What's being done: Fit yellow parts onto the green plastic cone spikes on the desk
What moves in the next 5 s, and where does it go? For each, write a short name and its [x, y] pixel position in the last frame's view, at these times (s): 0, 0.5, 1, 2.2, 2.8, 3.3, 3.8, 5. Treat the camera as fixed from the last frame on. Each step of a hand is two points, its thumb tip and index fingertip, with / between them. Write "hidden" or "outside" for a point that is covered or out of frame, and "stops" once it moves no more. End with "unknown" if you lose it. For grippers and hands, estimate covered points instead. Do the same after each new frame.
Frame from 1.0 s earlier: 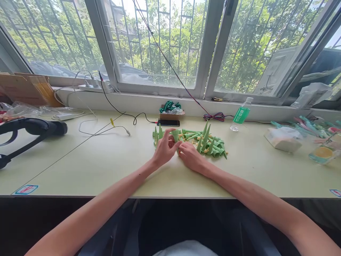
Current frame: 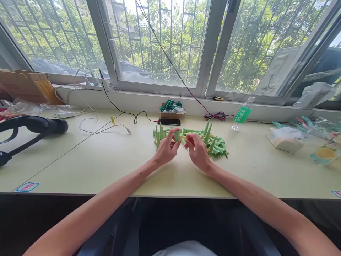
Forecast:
left hand: [181, 141]/[181, 130] [182, 141]/[181, 130] [182, 142]/[182, 132] [184, 145]/[183, 135] [184, 144]/[182, 134] [184, 144]/[182, 134] [184, 146]/[182, 134] [186, 147]/[184, 137]
right hand: [187, 140]/[186, 140] [188, 139]/[186, 137] [188, 139]/[187, 135] [187, 139]/[186, 141] [185, 141]/[185, 142] [185, 141]/[186, 141] [186, 140]/[187, 144] [184, 141]/[187, 153]

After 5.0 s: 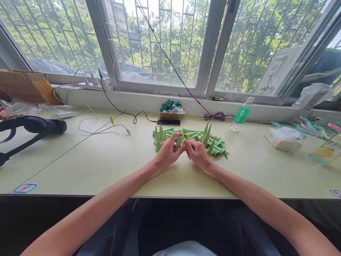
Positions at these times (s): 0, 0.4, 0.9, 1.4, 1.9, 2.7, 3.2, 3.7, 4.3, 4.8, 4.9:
left hand: [186, 147]/[183, 137] [185, 146]/[183, 137] [184, 143]/[182, 137] [182, 141]/[181, 137] [186, 145]/[183, 137] [183, 142]/[181, 137] stops
right hand: [184, 141]/[187, 153] [186, 140]/[185, 155] [184, 142]/[182, 155] [183, 142]/[183, 150] [186, 140]/[185, 154] [184, 141]/[183, 150] [186, 140]/[187, 153] [186, 140]/[185, 143] [184, 142]/[184, 146] stops

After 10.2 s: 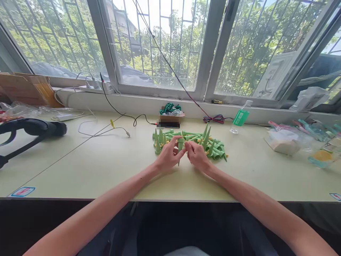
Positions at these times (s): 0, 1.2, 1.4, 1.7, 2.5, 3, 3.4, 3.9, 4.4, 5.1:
left hand: [187, 149]/[184, 140] [188, 150]/[185, 142] [188, 150]/[185, 142] [188, 150]/[185, 142] [188, 151]/[185, 143] [186, 151]/[184, 142] [187, 152]/[184, 142] [185, 144]/[182, 144] [180, 141]/[178, 148] [183, 146]/[180, 159]
right hand: [185, 142]/[188, 152] [185, 141]/[188, 153] [185, 142]/[188, 153] [184, 143]/[188, 154] [183, 144]/[186, 154] [183, 145]/[185, 153] [184, 144]/[186, 153] [185, 144]/[184, 143] [180, 154]/[178, 145] [185, 145]/[184, 145]

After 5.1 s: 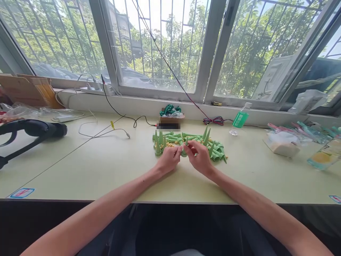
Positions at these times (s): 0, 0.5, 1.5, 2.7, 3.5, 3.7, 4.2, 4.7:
left hand: [183, 147]/[180, 161] [183, 152]/[181, 158] [182, 155]/[183, 156] [181, 154]/[182, 159] [181, 149]/[184, 151] [181, 148]/[184, 149] [184, 150]/[185, 153] [185, 154]/[186, 158]
right hand: [185, 146]/[184, 147] [191, 144]/[190, 143] [190, 147]/[187, 146] [192, 146]/[189, 138] [190, 146]/[188, 138] [190, 146]/[188, 138] [189, 144]/[187, 144] [189, 145]/[187, 147]

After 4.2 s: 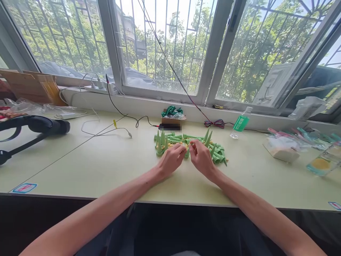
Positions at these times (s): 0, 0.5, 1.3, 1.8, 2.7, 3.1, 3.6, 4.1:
green plastic cone spike: [187, 152] [187, 151] [150, 145] [153, 147] stops
small yellow plastic part: [186, 146] [186, 147] [146, 142] [151, 144] stops
left hand: [185, 151]/[185, 154] [186, 155]/[187, 160] [189, 162]/[190, 164] [190, 162]/[191, 164] [189, 159]/[188, 163] [186, 152]/[180, 160] [189, 155]/[180, 163] [190, 157]/[181, 165]
right hand: [191, 145]/[189, 145] [190, 146]/[188, 148] [152, 135]/[153, 139] [157, 139]/[153, 140] [168, 130]/[166, 128] [175, 140]/[173, 138] unknown

